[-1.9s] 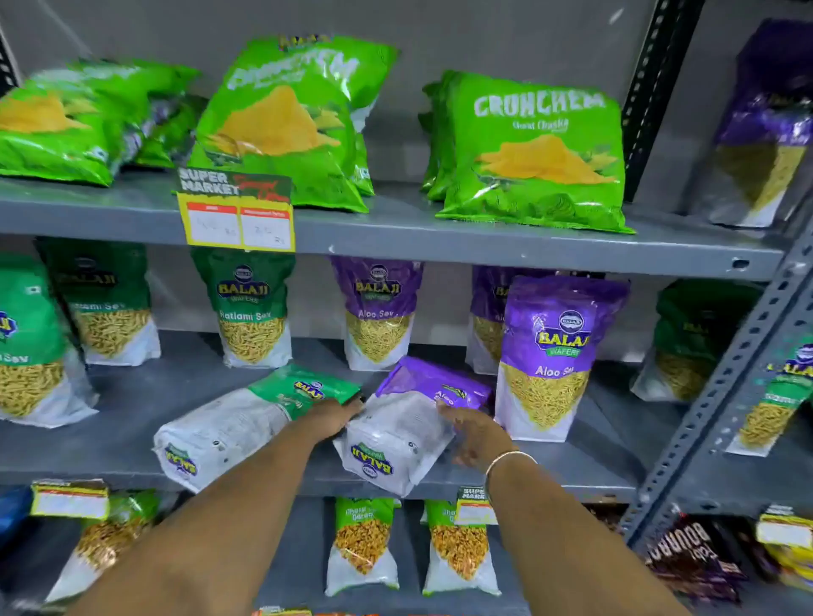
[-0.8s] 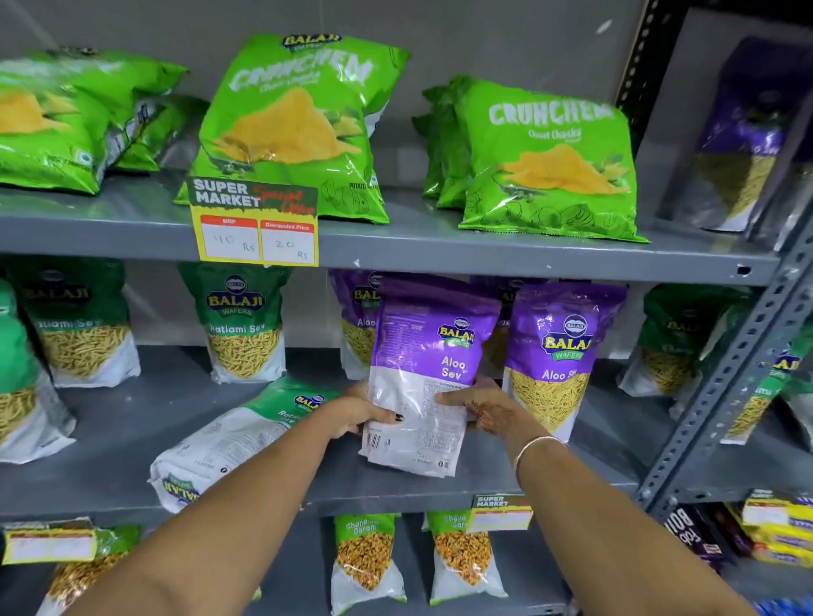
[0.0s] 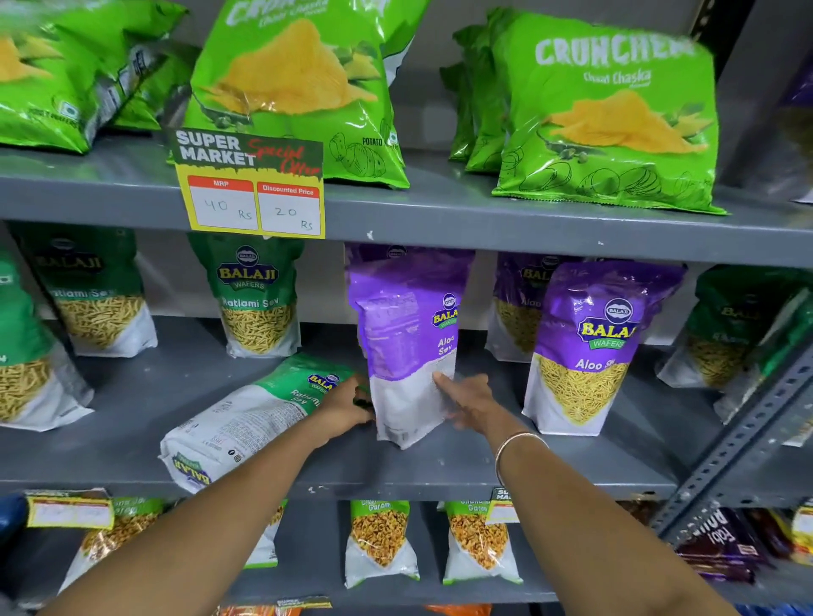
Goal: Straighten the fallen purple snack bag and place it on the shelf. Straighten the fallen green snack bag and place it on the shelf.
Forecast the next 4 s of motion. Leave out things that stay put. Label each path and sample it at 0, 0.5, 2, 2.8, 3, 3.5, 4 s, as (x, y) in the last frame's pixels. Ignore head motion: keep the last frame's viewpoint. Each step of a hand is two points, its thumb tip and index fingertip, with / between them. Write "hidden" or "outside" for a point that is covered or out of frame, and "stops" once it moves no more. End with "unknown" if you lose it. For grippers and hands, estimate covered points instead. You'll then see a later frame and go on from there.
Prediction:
green Ratlami Sev snack bag: (252, 419) (252, 419) (257, 420) (238, 431) (236, 414) (241, 336) (229, 339)
left hand: (373, 417)/(377, 389) (415, 411)/(392, 356) (321, 375)/(312, 362) (227, 422)/(214, 429) (213, 427)/(205, 420) (206, 392)/(201, 350) (172, 393)/(190, 366)
right hand: (430, 372)/(449, 387) (402, 435)/(423, 393) (430, 433)/(446, 440) (254, 430)/(249, 438) (242, 433)/(253, 434) (246, 394)/(279, 354) (253, 388)/(288, 379)

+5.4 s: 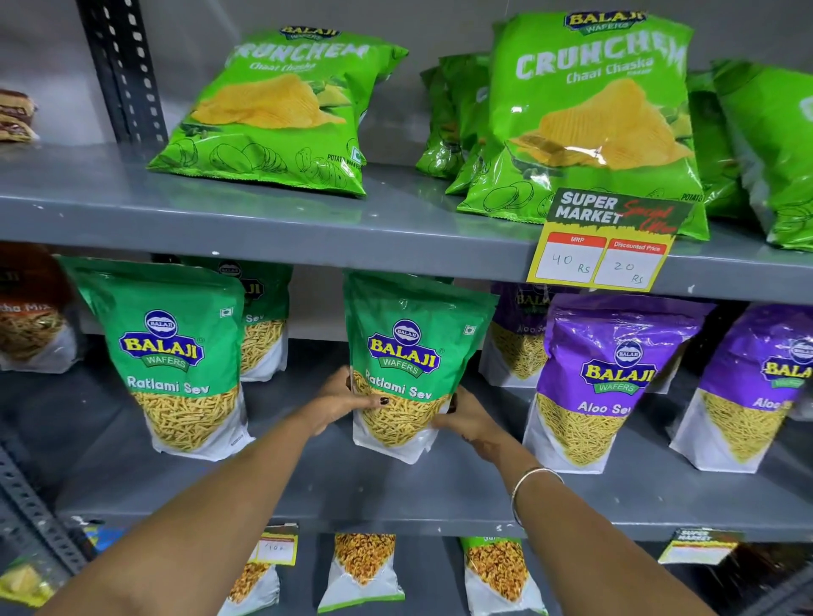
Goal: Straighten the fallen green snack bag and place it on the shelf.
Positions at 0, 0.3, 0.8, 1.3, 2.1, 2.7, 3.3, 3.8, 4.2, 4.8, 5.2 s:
green Ratlami Sev snack bag: (406, 365) (403, 363) (406, 364) (404, 365) (404, 365) (404, 365) (404, 365) (404, 365) (402, 357) (405, 378) (409, 399)
green Ratlami Sev snack bag: (171, 358) (171, 358) (171, 358) (184, 359) (186, 379) (167, 394) (161, 399) (137, 401) stops
left hand: (380, 407)/(365, 382) (389, 410)/(362, 384) (385, 420)/(353, 401) (179, 435)/(149, 427) (158, 464)/(149, 422) (151, 486)/(139, 438) (150, 494)/(131, 434) (296, 486)/(278, 417) (382, 417)/(339, 383) (389, 445)/(360, 423) (389, 467)/(359, 443)
right hand: (423, 429)/(429, 393) (406, 427)/(426, 387) (421, 443)/(428, 430) (247, 440)/(283, 408) (179, 461)/(223, 417) (172, 481)/(218, 435) (170, 483)/(230, 427) (411, 455)/(430, 461) (415, 429)/(430, 396) (413, 450)/(433, 408) (414, 470)/(437, 420)

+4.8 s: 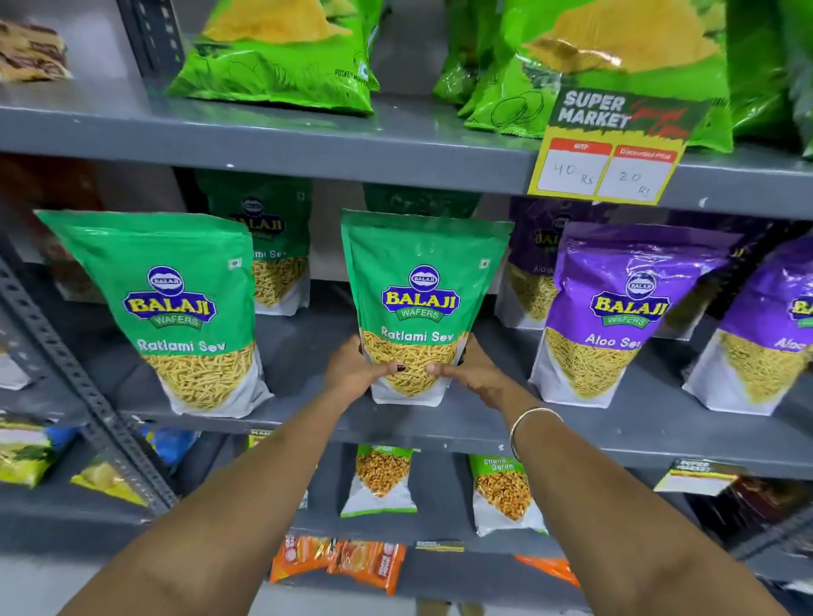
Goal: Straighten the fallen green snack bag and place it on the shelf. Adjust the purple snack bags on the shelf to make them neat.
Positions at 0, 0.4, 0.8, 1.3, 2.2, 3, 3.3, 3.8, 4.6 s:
purple Aloo Sev snack bag: (614, 315) (614, 315) (614, 315) (614, 315) (599, 317) (623, 342) (627, 348) (640, 350) (640, 350)
green Ratlami Sev snack bag: (417, 309) (418, 326) (419, 329) stops
purple Aloo Sev snack bag: (765, 330) (765, 330) (765, 330) (765, 330) (765, 330) (765, 330) (765, 330) (765, 330) (745, 323)
left hand: (401, 369)/(375, 351) (399, 387)/(373, 366) (399, 390)/(374, 367) (399, 391)/(373, 367) (587, 393)/(541, 351) (597, 422)/(560, 394) (596, 424)/(560, 394) (609, 417)/(548, 373) (761, 389)/(739, 360)
right hand: (423, 375)/(445, 342) (421, 389)/(448, 352) (424, 393)/(450, 354) (420, 395)/(448, 356) (607, 394)/(615, 363) (620, 428)/(616, 395) (621, 429)/(614, 396) (653, 420)/(662, 389) (767, 384)/(759, 361)

